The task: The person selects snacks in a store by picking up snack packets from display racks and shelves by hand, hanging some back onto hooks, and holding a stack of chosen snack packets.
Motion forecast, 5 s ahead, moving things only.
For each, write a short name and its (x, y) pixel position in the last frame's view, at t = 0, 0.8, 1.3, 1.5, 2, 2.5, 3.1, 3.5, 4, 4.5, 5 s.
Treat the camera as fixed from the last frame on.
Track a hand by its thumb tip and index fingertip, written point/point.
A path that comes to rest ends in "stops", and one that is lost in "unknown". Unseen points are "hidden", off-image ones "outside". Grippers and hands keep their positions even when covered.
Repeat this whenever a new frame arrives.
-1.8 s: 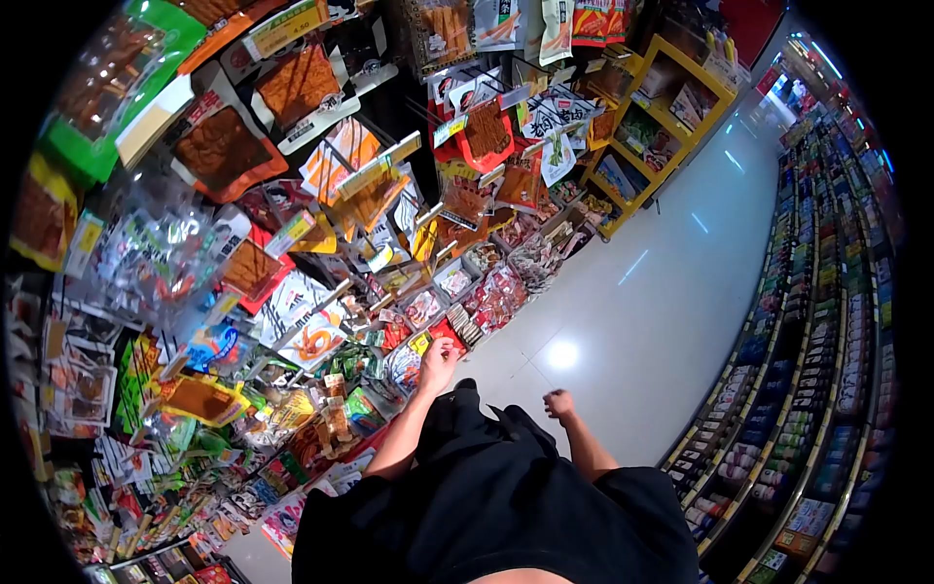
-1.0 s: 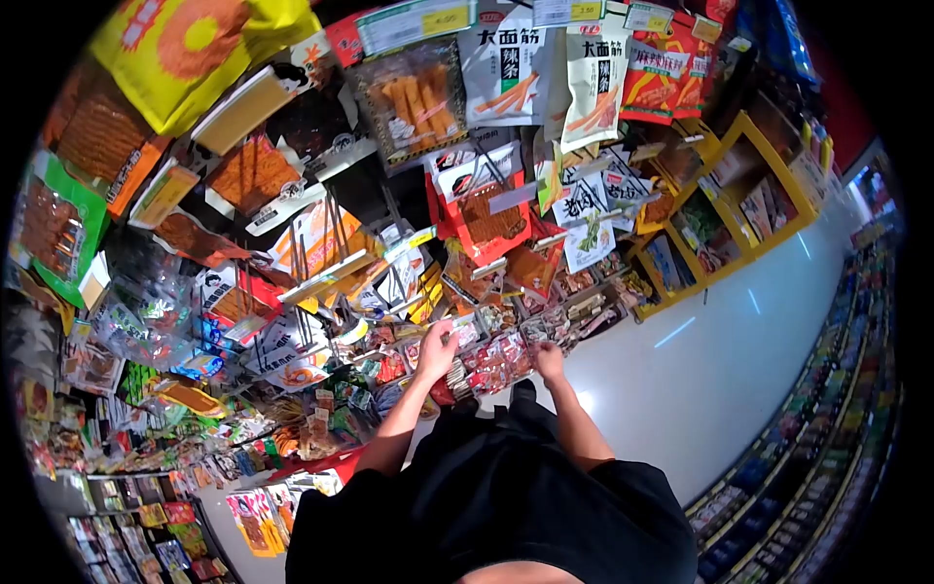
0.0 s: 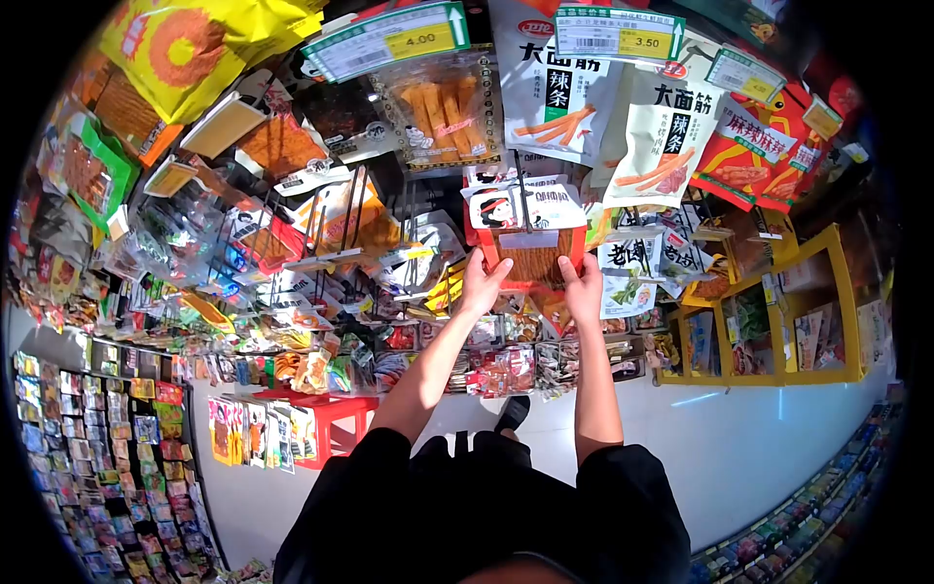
red and white spicy strip packet: (531, 244) (380, 416) (280, 460) (269, 465) (234, 455) (226, 433) stops
left hand: (512, 263)/(501, 252) (352, 437)/(353, 421) (274, 484)/(271, 472) (261, 485)/(259, 474) (226, 468)/(220, 463) (214, 442)/(201, 425) (214, 443)/(201, 428) (216, 450)/(202, 437) (268, 480)/(256, 465) (323, 473)/(316, 457) (365, 412)/(362, 399)
right hand: (564, 259)/(567, 257) (400, 429)/(400, 426) (284, 458)/(286, 454) (269, 459)/(274, 455) (243, 452)/(244, 449) (236, 445)/(241, 438) (232, 447)/(240, 438) (245, 464)/(255, 458) (310, 479)/(319, 473) (359, 481)/(363, 475) (406, 403)/(411, 399)

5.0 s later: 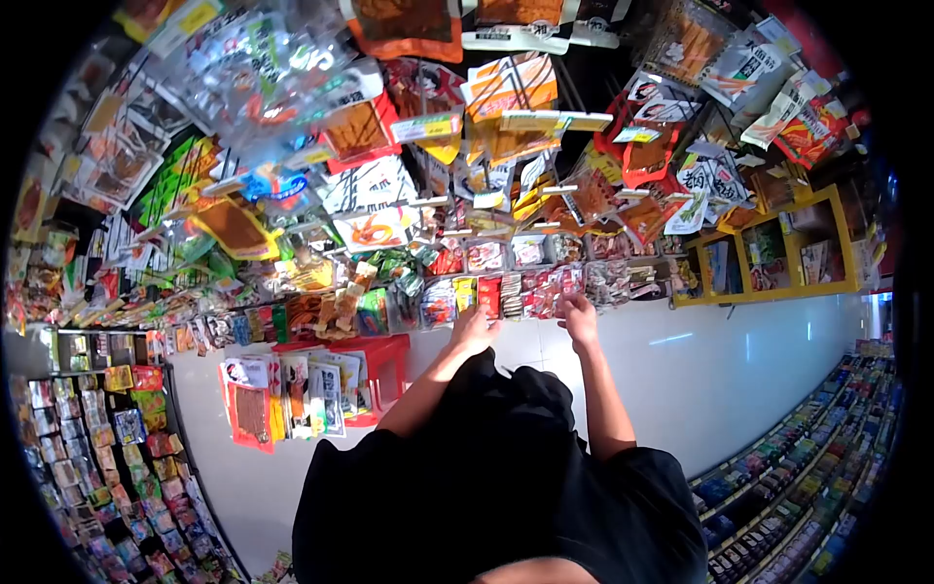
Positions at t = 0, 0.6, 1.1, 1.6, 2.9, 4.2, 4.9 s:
red and white spicy strip packet: (649, 146) (649, 146) (656, 151) (667, 206) (283, 474) (232, 411) (240, 418)
left hand: (499, 324)/(487, 310) (624, 174)/(608, 165) (632, 158)/(631, 158) (646, 237)/(632, 235) (298, 493)/(295, 484) (248, 425)/(226, 412) (293, 440)/(274, 435)
right hand: (561, 301)/(560, 298) (660, 184)/(662, 180) (678, 175)/(679, 171) (670, 242)/(668, 229) (321, 463)/(313, 454) (270, 424)/(278, 411) (398, 421)/(401, 414)

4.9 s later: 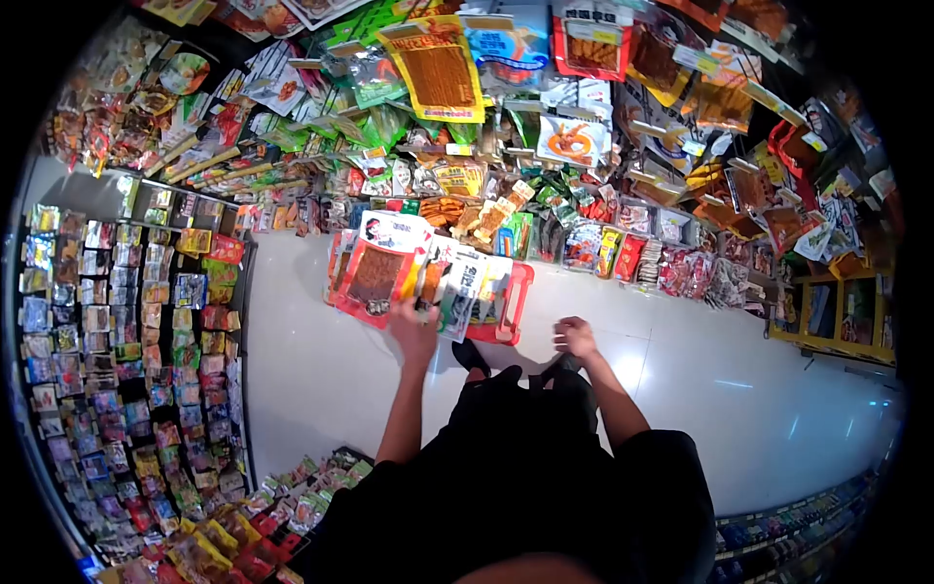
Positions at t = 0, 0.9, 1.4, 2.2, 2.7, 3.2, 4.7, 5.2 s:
red and white spicy strip packet: (379, 269) (383, 252) (405, 253) (415, 264) (397, 280) (400, 295) (393, 276) (394, 278)
left hand: (436, 311)/(413, 300) (394, 272)/(378, 270) (402, 252)/(369, 240) (367, 308)/(370, 310) (358, 330)/(373, 305) (358, 342)/(371, 313) (357, 323)/(363, 315) (350, 334)/(371, 322)
right hand: (556, 326)/(556, 322) (651, 374)/(655, 372) (429, 186)/(423, 205) unknown

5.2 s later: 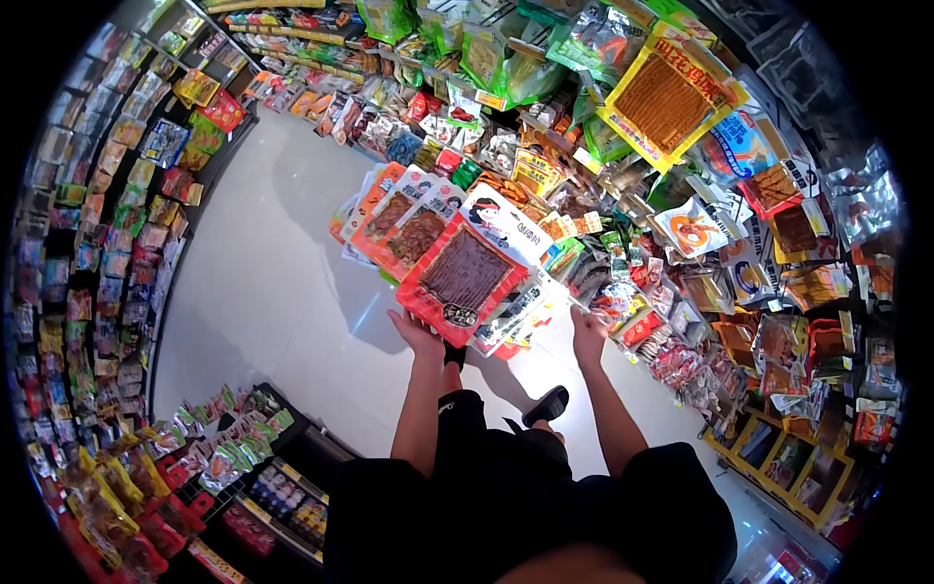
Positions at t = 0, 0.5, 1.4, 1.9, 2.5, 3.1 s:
left hand: (389, 312)/(411, 299) (410, 300)/(428, 279) (415, 293)/(431, 276) (408, 300)/(426, 293) (405, 299)/(422, 280) (400, 307)/(422, 290)
right hand: (573, 307)/(576, 323) (566, 259)/(563, 264) (527, 213)/(515, 211) (546, 203)/(522, 219) (535, 205)/(514, 214) (543, 204)/(520, 215)

